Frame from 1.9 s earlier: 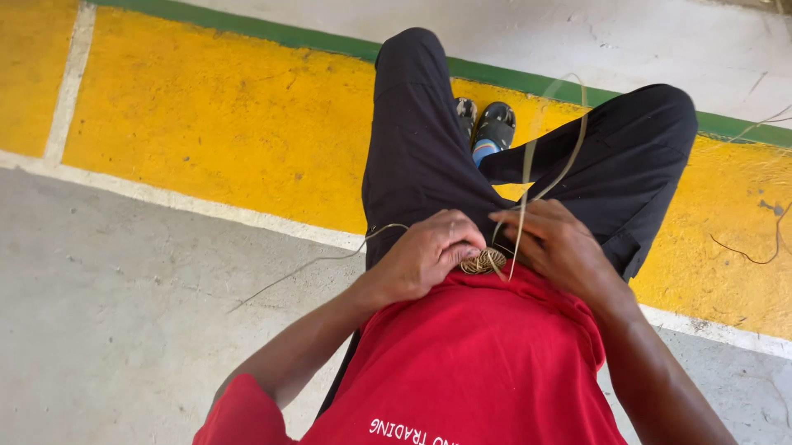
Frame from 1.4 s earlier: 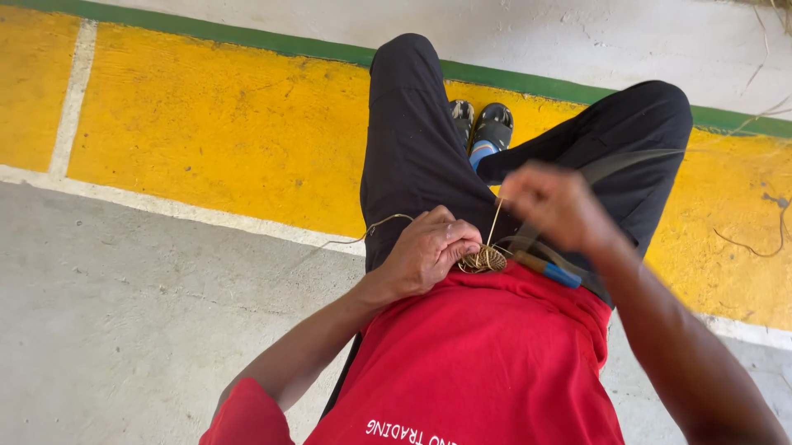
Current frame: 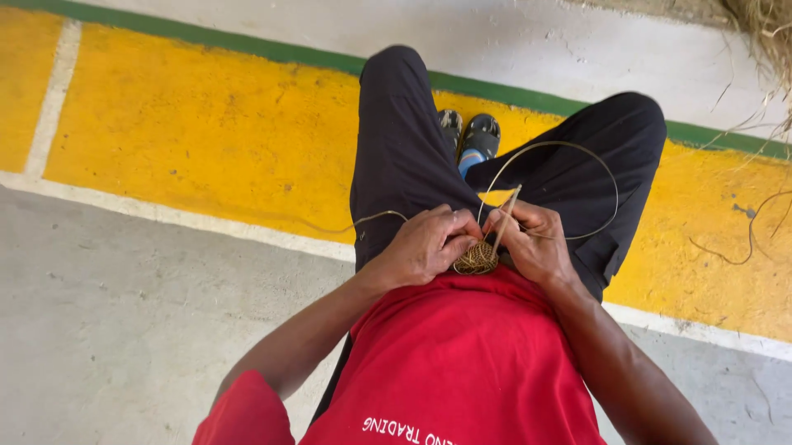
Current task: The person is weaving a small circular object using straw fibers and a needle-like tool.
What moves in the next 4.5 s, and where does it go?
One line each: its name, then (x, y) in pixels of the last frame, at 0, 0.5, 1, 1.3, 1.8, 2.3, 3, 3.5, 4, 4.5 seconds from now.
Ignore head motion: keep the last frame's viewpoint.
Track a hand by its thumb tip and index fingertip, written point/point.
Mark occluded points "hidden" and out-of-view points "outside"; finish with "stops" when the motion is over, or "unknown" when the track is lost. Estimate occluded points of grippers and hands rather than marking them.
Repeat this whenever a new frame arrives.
small round woven straw disc: (476, 257) (499, 265) (489, 240) (498, 250) (487, 260) (437, 222) (450, 255) (449, 258) (450, 261) (471, 270)
long pale straw strand: (582, 150) (586, 219) (534, 268) (560, 256) (510, 130) (586, 175) (561, 154) (460, 148) (478, 161) (472, 161)
thin dark straw strand: (340, 230) (352, 238) (320, 278) (333, 239) (336, 242) (247, 245) (293, 224) (277, 232) (267, 247) (292, 249)
left hand: (477, 243)/(476, 237) (495, 242)/(507, 233) (484, 213)/(495, 208) (488, 225)/(500, 217) (484, 239)/(493, 229) (434, 197)/(438, 196) (453, 228)/(463, 228) (454, 230)/(465, 233) (453, 238)/(465, 235) (464, 262)/(466, 247)
right hand: (496, 214)/(491, 226) (499, 208)/(496, 222) (499, 175)/(481, 185) (508, 121)/(492, 139) (542, 8)/(528, 22) (735, 109)/(736, 102) (473, 242)/(475, 234) (467, 245)/(471, 238) (466, 250)/(469, 244) (489, 242)/(483, 242)

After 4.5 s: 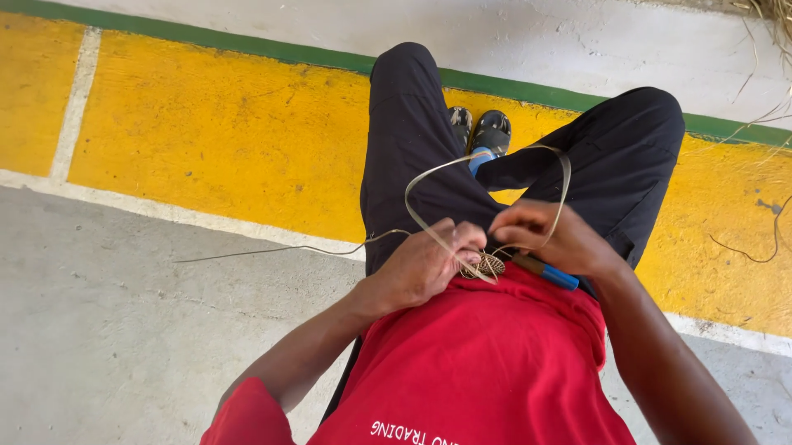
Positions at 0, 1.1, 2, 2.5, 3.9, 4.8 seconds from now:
small round woven straw disc: (484, 266) (486, 272) (476, 266) (478, 266) (488, 264) (505, 278)
long pale straw strand: (483, 155) (529, 190) (585, 175) (582, 178) (580, 182) (533, 151)
thin dark straw strand: (303, 247) (324, 210) (302, 192) (276, 174) (302, 253) (327, 243)
left hand: (477, 257)/(479, 243) (480, 270)/(486, 263) (452, 240)/(451, 233) (467, 242)/(455, 226) (487, 253)/(491, 249) (500, 251)/(515, 246)
right hand: (502, 236)/(496, 236) (582, 101)/(592, 130) (504, 266)/(495, 253) (504, 264)/(499, 238) (505, 219)/(523, 232) (557, 84)/(540, 91)

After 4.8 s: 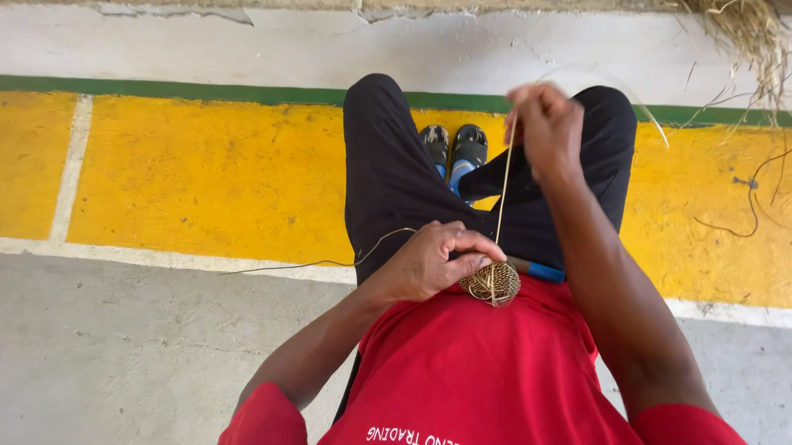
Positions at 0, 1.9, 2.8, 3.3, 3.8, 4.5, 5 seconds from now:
small round woven straw disc: (491, 282) (466, 269) (464, 267) (465, 269) (466, 273) (485, 282) (486, 277)
long pale straw strand: (507, 167) (560, 180) (484, 186) (429, 129) (474, 166) (457, 142) (530, 211)
thin dark straw strand: (324, 262) (299, 289) (301, 288) (314, 277) (313, 270) (317, 208) (320, 221)
left hand: (483, 257)/(497, 252) (464, 245)/(475, 246) (460, 244)/(472, 242) (467, 246)/(476, 245) (467, 252)/(478, 246) (478, 276)/(478, 264) (482, 271)/(478, 266)
right hand: (520, 107)/(507, 114) (662, 197)/(652, 180) (485, 254)/(488, 245) (475, 257)/(479, 248) (478, 268)/(479, 257) (484, 270)/(485, 277) (569, 98)/(569, 104)

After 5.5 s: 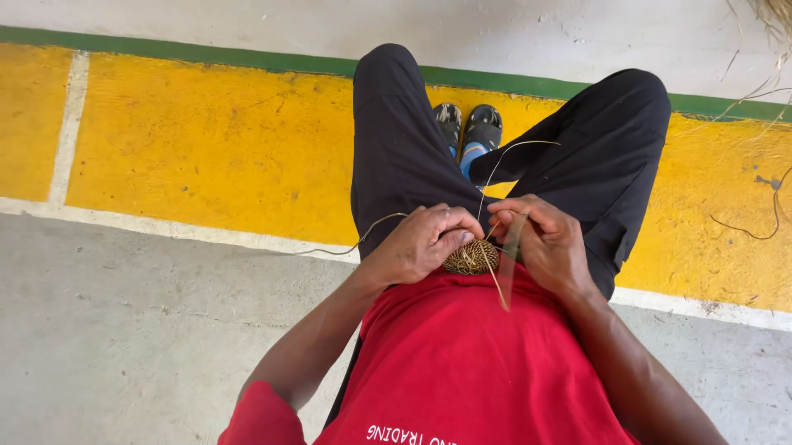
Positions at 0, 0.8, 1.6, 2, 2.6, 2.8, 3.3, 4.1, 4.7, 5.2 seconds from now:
small round woven straw disc: (471, 256) (482, 254) (488, 260) (476, 255) stops
long pale straw strand: (501, 158) (483, 195) (508, 160) (483, 159) (442, 158) (434, 164) (431, 174) (552, 17) (403, 137) (401, 126)
thin dark straw strand: (322, 251) (317, 232) (306, 246) (293, 275) (298, 260) (283, 267) (278, 268) (284, 261) (306, 236) (305, 234)
left hand: (474, 235)/(479, 234) (477, 243)/(491, 236) (483, 244)/(495, 242) (475, 230)/(473, 220) (473, 218)/(480, 221) (469, 212)/(478, 224) (466, 208)/(471, 219) (484, 251)/(476, 229) (484, 256)/(483, 228) (485, 259)/(488, 222)
right hand: (504, 212)/(495, 207) (492, 171)/(505, 179) (549, 1)/(529, 20) unknown

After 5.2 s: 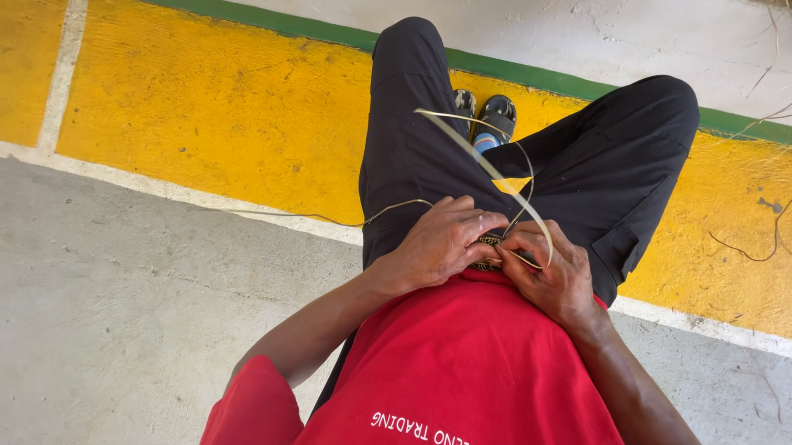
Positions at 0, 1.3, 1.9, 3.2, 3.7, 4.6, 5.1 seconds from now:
small round woven straw disc: (488, 251) (491, 241) (472, 236) (486, 257) (484, 256) (487, 250) (488, 249)
long pale straw strand: (427, 114) (427, 399) (369, 171) (390, 194) (384, 195) (508, 291) (557, 327)
thin dark straw strand: (316, 216) (235, 124) (332, 201) (333, 190) (329, 220) (307, 237) (320, 263)
left hand: (498, 259)/(504, 223) (480, 237)/(512, 205) (461, 249)/(436, 242) (472, 250)/(477, 244) (474, 245)/(483, 241) (486, 237)/(488, 235) (481, 241)/(492, 236)
right hand: (499, 250)/(508, 242) (497, 248)/(502, 230) (490, 256)/(495, 246) (491, 253)/(488, 251) (500, 239)/(492, 243) (506, 224)/(502, 210) (518, 229)/(514, 220)

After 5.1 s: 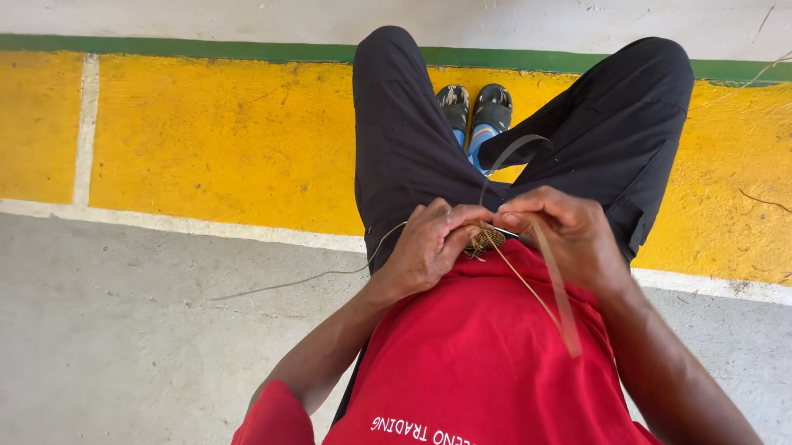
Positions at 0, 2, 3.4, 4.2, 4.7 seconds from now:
long pale straw strand: (563, 309) hidden (431, 22) (420, 27) (451, 25)
thin dark straw strand: (322, 274) (301, 278) (300, 267) (300, 271) (310, 237)
left hand: (476, 232)/(487, 225) (476, 211)/(483, 212) (472, 209)/(474, 203) (475, 210)/(472, 207) (485, 223)/(470, 219)

